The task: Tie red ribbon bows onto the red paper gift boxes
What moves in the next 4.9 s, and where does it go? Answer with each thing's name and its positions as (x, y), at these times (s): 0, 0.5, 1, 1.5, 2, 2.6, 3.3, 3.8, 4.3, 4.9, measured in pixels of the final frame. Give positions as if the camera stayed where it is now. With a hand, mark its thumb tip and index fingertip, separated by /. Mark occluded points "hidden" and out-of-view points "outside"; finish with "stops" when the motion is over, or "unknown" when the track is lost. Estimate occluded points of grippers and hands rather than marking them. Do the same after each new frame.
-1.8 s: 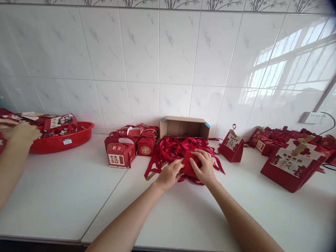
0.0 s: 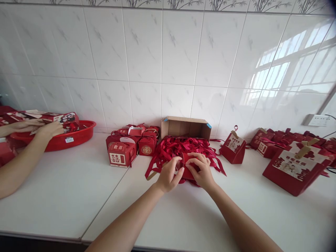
red paper gift box: (187, 167) (187, 165) (179, 162) (178, 160) (182, 157) (187, 157) (184, 164) stops
red satin ribbon: (184, 159) (188, 153) (184, 153) (180, 151) (182, 149) (183, 148) (183, 147) (183, 148) stops
left hand: (182, 168)/(183, 160) (165, 158)/(166, 160) (155, 159)/(156, 161) (163, 163)/(162, 164) (165, 165)/(167, 166) (176, 162)/(177, 163) (147, 148)/(148, 147) (162, 154)/(164, 156) (173, 157)/(175, 155) (173, 135)/(176, 136)
right hand: (188, 164)/(187, 165) (193, 159)/(195, 156) (189, 166)/(191, 162) (187, 167)/(194, 169) (190, 166)/(190, 172) (191, 163)/(193, 166) (221, 154)/(218, 149) (219, 152)/(218, 153) (196, 157)/(193, 161) (193, 141)/(192, 144)

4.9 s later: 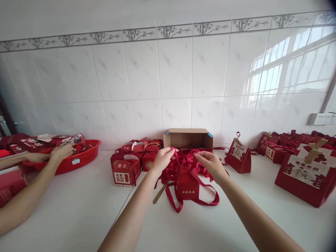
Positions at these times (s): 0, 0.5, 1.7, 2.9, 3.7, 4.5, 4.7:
red paper gift box: (187, 185) (184, 178) (182, 182) (179, 184) (188, 187) (187, 182) (187, 183)
red satin ribbon: (186, 165) (177, 152) (188, 144) (182, 149) (187, 167) (186, 172) (186, 172)
left hand: (175, 149)/(179, 150) (177, 141)/(179, 147) (186, 145)/(184, 154) (179, 142)/(180, 151) (151, 165)/(151, 163) (150, 171)/(148, 167) (166, 171)/(164, 164)
right hand: (196, 155)/(195, 158) (193, 144)/(195, 144) (189, 142)/(187, 148) (189, 146)/(184, 148) (226, 163)/(229, 168) (228, 166)/(229, 168) (210, 168)/(209, 165)

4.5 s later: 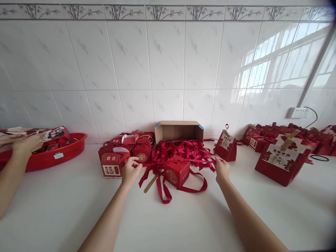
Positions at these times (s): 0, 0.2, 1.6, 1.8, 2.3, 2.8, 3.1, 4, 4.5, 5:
red paper gift box: (177, 172) (177, 173) (174, 183) (176, 184) (185, 184) (179, 184) (180, 192) (177, 200) (177, 186) (176, 187)
red satin ribbon: (176, 162) (176, 162) (174, 170) (176, 171) (180, 170) (177, 168) (178, 171) (176, 177) (175, 169) (175, 168)
left hand: (140, 164)/(138, 159) (156, 162)/(154, 156) (165, 167)/(162, 175) (166, 169)/(163, 177) (166, 178)/(168, 182) (171, 170)/(175, 165) (172, 177)/(180, 175) (174, 179)/(176, 182) (164, 171)/(165, 174) (167, 169)/(166, 177)
right hand: (215, 156)/(216, 158) (198, 158)/(198, 155) (189, 173)/(190, 176) (190, 170)/(193, 180) (194, 163)/(191, 168) (180, 172)/(182, 179) (177, 177)/(178, 181) (178, 183)/(180, 186) (184, 171)/(188, 175) (184, 170)/(183, 174)

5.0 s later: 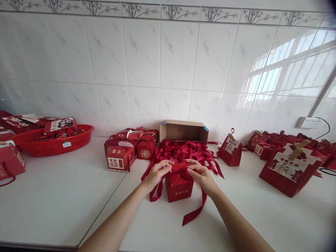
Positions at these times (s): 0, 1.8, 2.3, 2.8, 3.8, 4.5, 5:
red paper gift box: (179, 185) (174, 189) (165, 200) (200, 190) (257, 174) stops
red satin ribbon: (179, 167) (176, 173) (165, 184) (200, 177) (260, 164) stops
red paper gift box: (120, 157) (120, 157) (120, 157) (120, 157) (120, 157) (127, 155) (185, 175)
left hand: (171, 166)/(170, 174) (170, 178)/(171, 177) unknown
right hand: (188, 169)/(186, 172) (182, 199)/(179, 174) (174, 216)/(166, 191) unknown

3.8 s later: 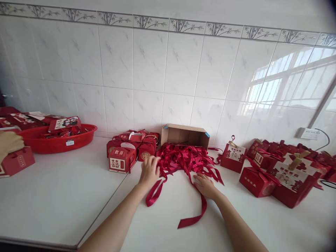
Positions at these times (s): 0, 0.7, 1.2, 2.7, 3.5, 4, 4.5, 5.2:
red paper gift box: (121, 158) (129, 157) (185, 179) (160, 170) (162, 173) (173, 176) (174, 178) (178, 183)
red satin ribbon: (204, 204) (204, 204) (204, 204) (195, 205) (186, 186) (192, 185) (191, 177) (191, 175)
left hand: (158, 168)/(159, 160) (138, 158)/(116, 154) (174, 190)/(178, 178) (161, 164)/(159, 153) (164, 167)/(163, 156) (174, 183)/(177, 166) (173, 189)/(175, 173) (176, 193)/(183, 174)
right hand: (196, 182)/(194, 176) (195, 183)/(194, 176) (195, 182)/(192, 177) (195, 205)/(186, 198) (187, 185)/(184, 187) (194, 172)/(194, 174) (195, 179)/(195, 180) (191, 180)/(191, 183)

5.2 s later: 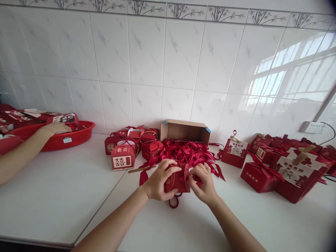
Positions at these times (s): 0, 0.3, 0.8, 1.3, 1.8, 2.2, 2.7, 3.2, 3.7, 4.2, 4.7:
red paper gift box: (177, 179) (177, 180) (178, 182) (176, 184) (178, 183) (179, 183) (176, 181) (183, 174) stops
red satin ribbon: (190, 172) (189, 174) hidden hidden hidden hidden (177, 172) (173, 168) (171, 167) stops
left hand: (175, 190)/(182, 171) (179, 184)/(180, 178) (178, 182)/(179, 184) (175, 175)/(177, 165) (178, 179)/(179, 173) (181, 179)/(183, 180) (165, 164)/(166, 168) (177, 176)/(174, 172) (172, 167)/(174, 164) (173, 169)/(175, 165) (174, 169)/(177, 167)
right hand: (191, 177)/(191, 180) (188, 178)/(190, 182) (180, 191)/(178, 170) (184, 184)/(183, 178) (184, 183)/(183, 166) (182, 185)/(180, 167) (184, 178)/(184, 179) (192, 170)/(191, 177) (189, 173)/(191, 182) stops

